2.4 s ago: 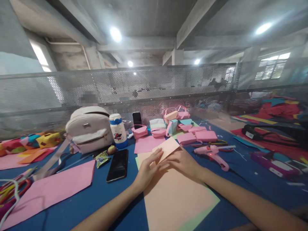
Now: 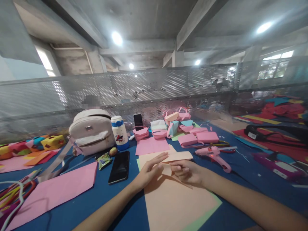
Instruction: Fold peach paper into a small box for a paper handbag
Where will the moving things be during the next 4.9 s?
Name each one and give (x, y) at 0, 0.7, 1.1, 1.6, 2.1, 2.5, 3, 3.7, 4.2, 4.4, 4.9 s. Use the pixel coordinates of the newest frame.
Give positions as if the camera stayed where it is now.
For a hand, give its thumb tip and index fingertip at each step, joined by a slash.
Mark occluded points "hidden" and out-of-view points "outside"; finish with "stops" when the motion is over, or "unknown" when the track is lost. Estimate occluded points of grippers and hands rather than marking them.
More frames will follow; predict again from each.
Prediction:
folded peach paper box: (174, 158) (173, 158) (172, 158) (171, 153) (171, 150) (169, 151) (169, 148) (168, 149) (168, 151) stops
left hand: (164, 165)/(169, 156) (163, 163)/(168, 155) (162, 162)/(167, 155) (162, 164)/(168, 156) (161, 163)/(169, 156) (161, 163)/(169, 156) (165, 165)/(168, 156) (166, 165)/(167, 160) (162, 160)/(161, 164) (162, 161)/(162, 162) (165, 164)/(165, 159)
right hand: (168, 163)/(178, 167) (167, 165)/(179, 173) (167, 165)/(174, 174) (167, 161)/(171, 167) (168, 159)/(169, 159) (169, 158)/(168, 154) (170, 155)/(169, 158) (170, 153)/(170, 159) (171, 152)/(171, 154) (171, 151)/(171, 153) (170, 153)/(171, 155)

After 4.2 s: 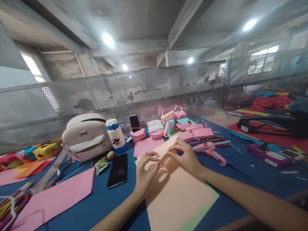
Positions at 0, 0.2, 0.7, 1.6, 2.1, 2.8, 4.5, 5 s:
folded peach paper box: (165, 151) (165, 151) (165, 153) (164, 152) (160, 153) (156, 157) (155, 159) (152, 163)
left hand: (159, 160)/(159, 164) (160, 161)/(160, 162) (163, 164)/(163, 158) (161, 163)/(158, 150) (156, 157)/(153, 148) (158, 160)/(146, 140) (160, 173)/(165, 169) unknown
right hand: (167, 151)/(168, 153) (167, 150)/(168, 152) (166, 152)/(168, 155) (167, 150)/(169, 152) (167, 157)/(167, 160) (168, 162)/(167, 159) (173, 170)/(166, 172) (169, 164)/(164, 164)

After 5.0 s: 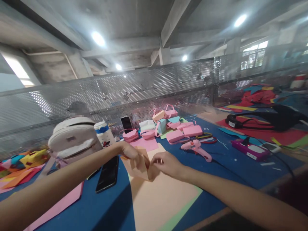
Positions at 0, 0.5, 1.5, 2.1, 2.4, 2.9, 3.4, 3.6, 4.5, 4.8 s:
folded peach paper box: (139, 165) (138, 165) (146, 154) (145, 159) (146, 157) (146, 157) (146, 156) (144, 154) (146, 154) (146, 152)
pink hot glue gun: (196, 147) (196, 147) (196, 147) (196, 147) (196, 147) (196, 147) (196, 147) (196, 147) (195, 148) (184, 149)
right hand: (156, 165)/(151, 166) (150, 167)/(149, 163) (150, 160)/(149, 161) (150, 161)/(149, 162) (150, 160)/(149, 161) (148, 160)/(149, 161) (150, 161)/(148, 161) (150, 159)/(148, 161) (193, 154)/(193, 153) (181, 155)/(187, 162)

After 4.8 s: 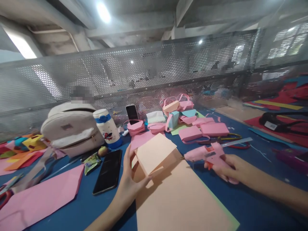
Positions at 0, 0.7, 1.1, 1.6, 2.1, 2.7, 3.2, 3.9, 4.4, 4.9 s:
folded peach paper box: (156, 154) (154, 155) (153, 155) (153, 155) (154, 155) (154, 155) (153, 155) (153, 153) (151, 153) (150, 153)
pink hot glue gun: (212, 157) (180, 165) (179, 165) (179, 166) (181, 165) (185, 163) (189, 161) (193, 161) (194, 161) (211, 132)
right hand: (209, 166)/(214, 174) (180, 171)/(191, 185) (177, 169)/(186, 185) (177, 170)/(184, 185) (179, 169)/(188, 185) (183, 167)/(193, 184) (188, 166)/(197, 182) (192, 167)/(198, 182) (192, 167)/(195, 180) (209, 139)/(220, 155)

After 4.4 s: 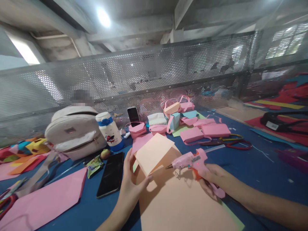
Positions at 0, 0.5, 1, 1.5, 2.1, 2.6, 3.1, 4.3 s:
folded peach paper box: (154, 155) (152, 155) (152, 156) (153, 156) (158, 165) (161, 170) (161, 171) (160, 173)
pink hot glue gun: (196, 163) (213, 133) (238, 157) (244, 160) stops
left hand: (150, 172)/(131, 149) (149, 171)/(130, 149) (149, 172)/(130, 149) (150, 172)/(132, 149) (152, 183)/(137, 150) (152, 184)/(140, 152) stops
right hand: (195, 168)/(198, 181) (211, 141)/(223, 156) (236, 158)/(243, 174) (253, 180)/(245, 167) (170, 168)/(169, 169) (173, 174)/(171, 176) (173, 174)/(170, 177) (174, 178)/(170, 180)

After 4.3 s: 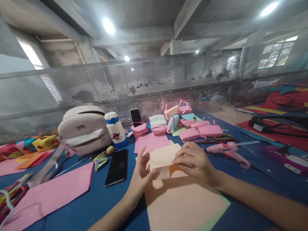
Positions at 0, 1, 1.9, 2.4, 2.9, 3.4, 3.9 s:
left hand: (156, 166)/(146, 146) (160, 173)/(143, 147) (160, 170)/(145, 146) (163, 174)/(148, 148) stops
right hand: (175, 162)/(172, 164) (171, 167)/(171, 167) (172, 164)/(172, 166) (169, 172)/(170, 173) stops

